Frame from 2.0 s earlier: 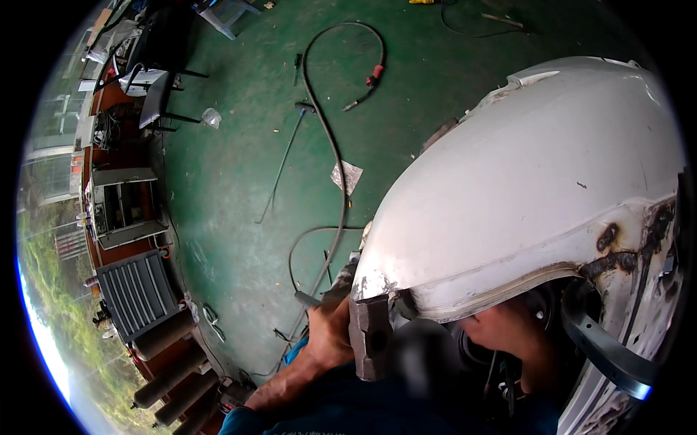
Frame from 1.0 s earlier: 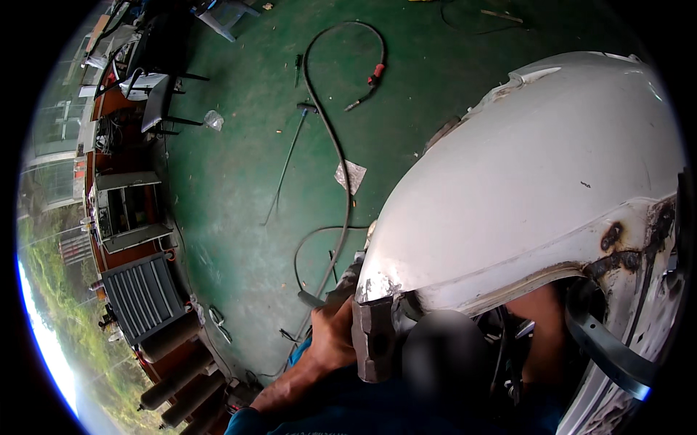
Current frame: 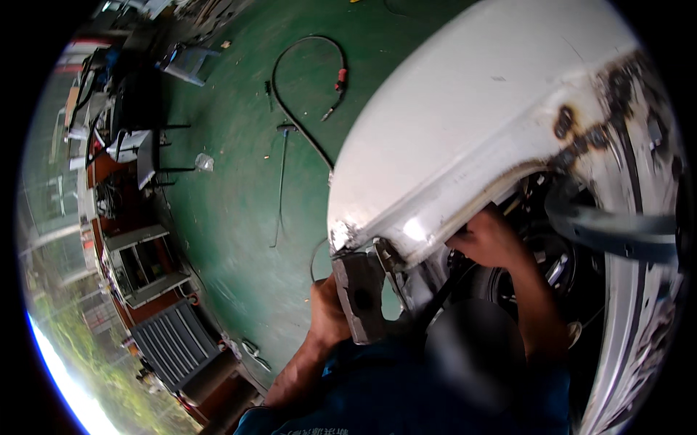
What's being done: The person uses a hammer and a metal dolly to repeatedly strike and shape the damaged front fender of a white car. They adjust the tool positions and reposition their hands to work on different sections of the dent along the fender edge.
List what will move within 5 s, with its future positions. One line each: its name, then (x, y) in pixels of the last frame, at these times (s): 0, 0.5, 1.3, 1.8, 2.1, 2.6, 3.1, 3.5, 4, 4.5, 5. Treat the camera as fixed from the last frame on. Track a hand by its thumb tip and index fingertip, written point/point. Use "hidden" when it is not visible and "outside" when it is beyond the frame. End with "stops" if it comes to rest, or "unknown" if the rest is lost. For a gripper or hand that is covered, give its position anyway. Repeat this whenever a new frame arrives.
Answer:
rusty sledgehammer head used as a dolly: (360, 297) (336, 290) (323, 285) (316, 284) (318, 283) (315, 279) (305, 275) (313, 284) (320, 288) stops
hammer with steel pipe handle and dark head: (457, 233) (463, 234) (435, 243) (445, 236) (428, 249) (430, 236) (484, 290) (486, 211) (440, 189) (442, 192) (444, 195)
left hand: (372, 289)/(366, 285) (359, 288)/(353, 282) (350, 284)/(344, 276) (344, 283)/(337, 273) (347, 282)/(341, 274) (340, 278)/(332, 270) (333, 279)/(327, 264) (339, 278)/(335, 274) (344, 281)/(338, 276) (344, 284)/(339, 279) (340, 289)/(337, 280)
right hand: (441, 236)/(440, 211) (436, 224)/(433, 207) (411, 234)/(410, 211) (432, 229)/(434, 216) (398, 239)/(403, 220) (410, 229)/(421, 211) (499, 258)/(494, 249) (557, 228)/(558, 226) (483, 172)/(484, 165) (491, 172)/(492, 163) (498, 170)/(497, 165)

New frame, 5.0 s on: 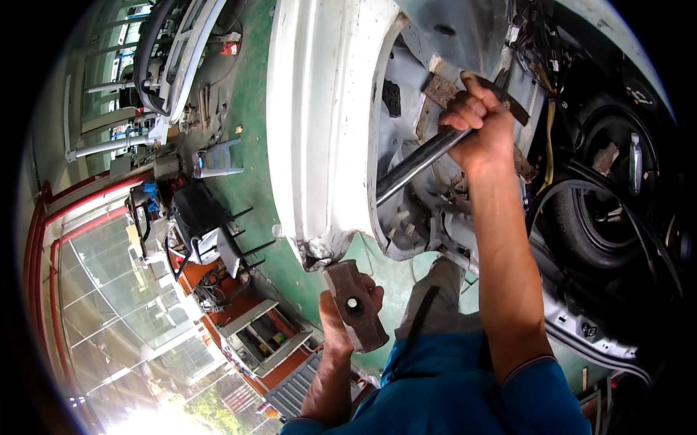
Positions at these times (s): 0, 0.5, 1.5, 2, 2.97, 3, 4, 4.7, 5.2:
rusty sledgehammer head used as a dolly: (354, 306) (355, 307) (352, 311) (350, 310) (333, 311) (332, 311) (344, 302) (435, 275) (415, 264)
hammer with steel pipe handle and dark head: (439, 146) (445, 135) (446, 133) (443, 138) (411, 154) (414, 157) (439, 173) (475, 197) (494, 237)
left hand: (379, 297)/(370, 289) (376, 295)/(365, 285) (377, 294)/(370, 292) (373, 295)/(364, 288) (335, 300)/(338, 280) (336, 300)/(339, 281) (363, 289)/(359, 278) (480, 272)/(446, 220) (470, 248)/(447, 212)
right hand: (475, 80)/(469, 76) (487, 74)/(482, 72) (477, 71)/(485, 84) (482, 83)/(484, 84) (445, 83)/(426, 86) (449, 85)/(429, 88) (457, 134)/(438, 154) (489, 186)/(478, 183) (548, 255)/(526, 247)

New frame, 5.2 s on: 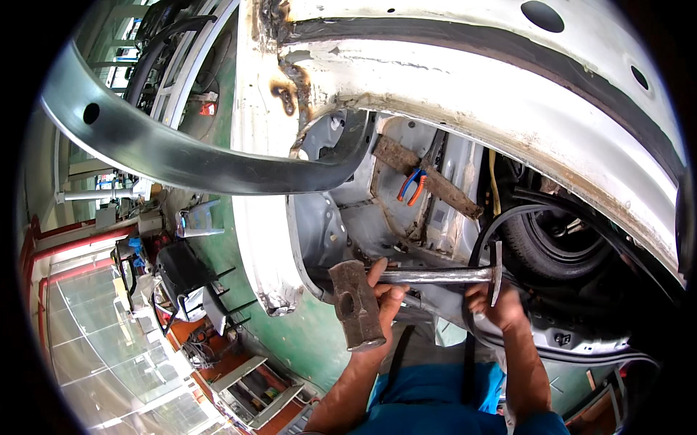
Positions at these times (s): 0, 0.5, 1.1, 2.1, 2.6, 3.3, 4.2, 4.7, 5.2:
rusty sledgehammer head used as a dolly: (355, 306) (383, 332) (310, 344) (304, 350) (308, 356) (313, 364) (314, 348) (311, 334) (341, 338)
hammer with steel pipe handle and dark head: (430, 276) (400, 265) (390, 231) (364, 232) (399, 228) (411, 192) (371, 225) (365, 215) (413, 189)
left hand: (398, 289)/(380, 263) (414, 326)/(399, 297) (330, 331)/(320, 327) (323, 340)/(306, 326) (325, 341)/(314, 333) (324, 340)/(312, 332) (331, 336)/(318, 328) (330, 331)/(317, 323) (343, 340)/(333, 326)
right hand: (491, 283)/(473, 279) (475, 232)/(475, 241) (425, 175)/(421, 177) (394, 185)/(385, 177) (412, 187)/(406, 181) (396, 195)/(388, 190) (390, 182)/(384, 180) (384, 179)/(379, 178) (408, 182)/(406, 183)

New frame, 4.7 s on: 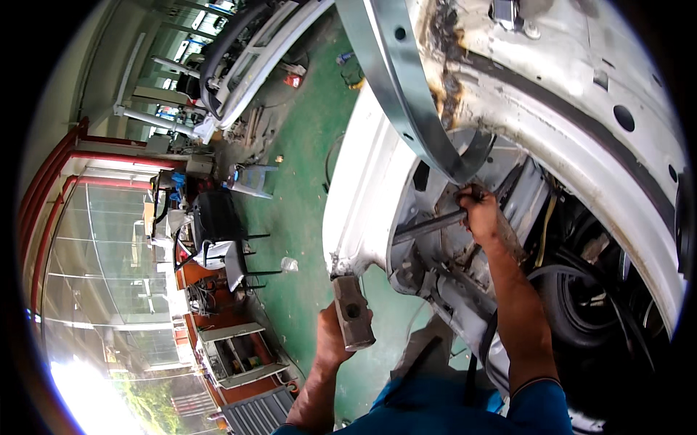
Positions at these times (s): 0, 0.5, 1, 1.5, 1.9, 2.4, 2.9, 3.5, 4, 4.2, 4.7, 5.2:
rusty sledgehammer head used as a dolly: (353, 312) (374, 326) (366, 313) (364, 319) (362, 322) (360, 323) (370, 321) (368, 321) (369, 316) (368, 324) (364, 321) (353, 316)
hammer with steel pipe handle and dark head: (435, 224) (477, 217) (449, 241) (446, 233) (447, 235) (447, 231) (464, 230) (456, 232) (464, 229) (460, 232) (450, 228) (435, 225)
right hand: (461, 198)/(458, 196) (475, 209)/(473, 209) (484, 211)/(480, 207) (465, 205)/(464, 203) (467, 205)/(464, 204) (463, 200)/(460, 196) (482, 203)/(482, 198) (474, 209)/(472, 206) (478, 206)/(478, 202) (478, 210)/(475, 209) (465, 200)/(465, 199) (462, 200)/(460, 200)

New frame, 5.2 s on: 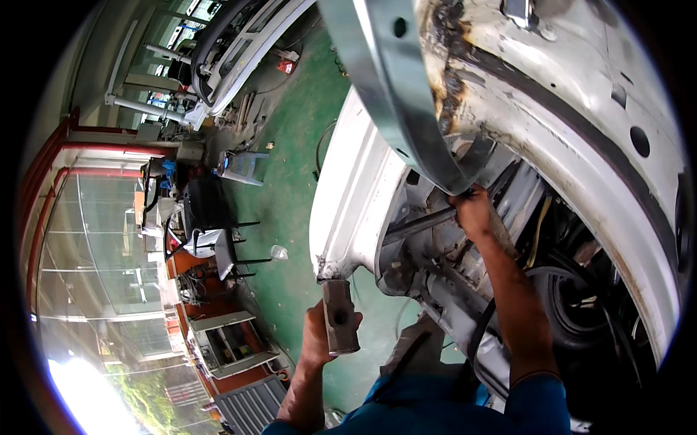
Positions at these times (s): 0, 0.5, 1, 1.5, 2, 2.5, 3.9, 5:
rusty sledgehammer head used as a dolly: (340, 316) (333, 314) (330, 316) (332, 315) (342, 332) hidden hidden hidden
hammer with steel pipe handle and dark head: (425, 223) (415, 220) (416, 234) (408, 221) (434, 234) (477, 310) (474, 270) (474, 270)
hammer with shiny silver head: hidden hidden hidden hidden hidden hidden (548, 347) (426, 241)
left hand: (360, 321)/(350, 310) (357, 317)/(345, 304) (356, 318)/(344, 306) (357, 317)/(345, 303) (365, 338)/(352, 329) (497, 264)/(491, 265) (460, 357)/(454, 335) (353, 278)/(330, 251)
right hand: (453, 198)/(450, 198) (453, 195)/(451, 196) (460, 211)/(457, 212) (445, 192)/(448, 195) (488, 209)/(486, 212) (592, 346)/(591, 347) (539, 333)/(539, 338) (417, 259)/(418, 245)

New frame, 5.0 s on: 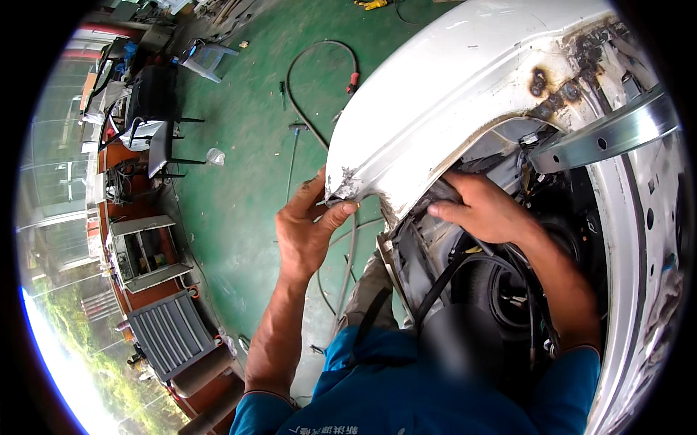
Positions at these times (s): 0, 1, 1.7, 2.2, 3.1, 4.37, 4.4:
hammer with shiny silver head: (446, 194) (464, 163) (433, 210) (432, 208) (423, 217) (443, 184) (450, 174)
right hand: (434, 209)/(433, 194) (445, 183)/(454, 178) (428, 230)/(428, 218) (425, 227)/(426, 214) (426, 231)/(432, 225) (432, 192)/(437, 182) (435, 180)/(441, 173)

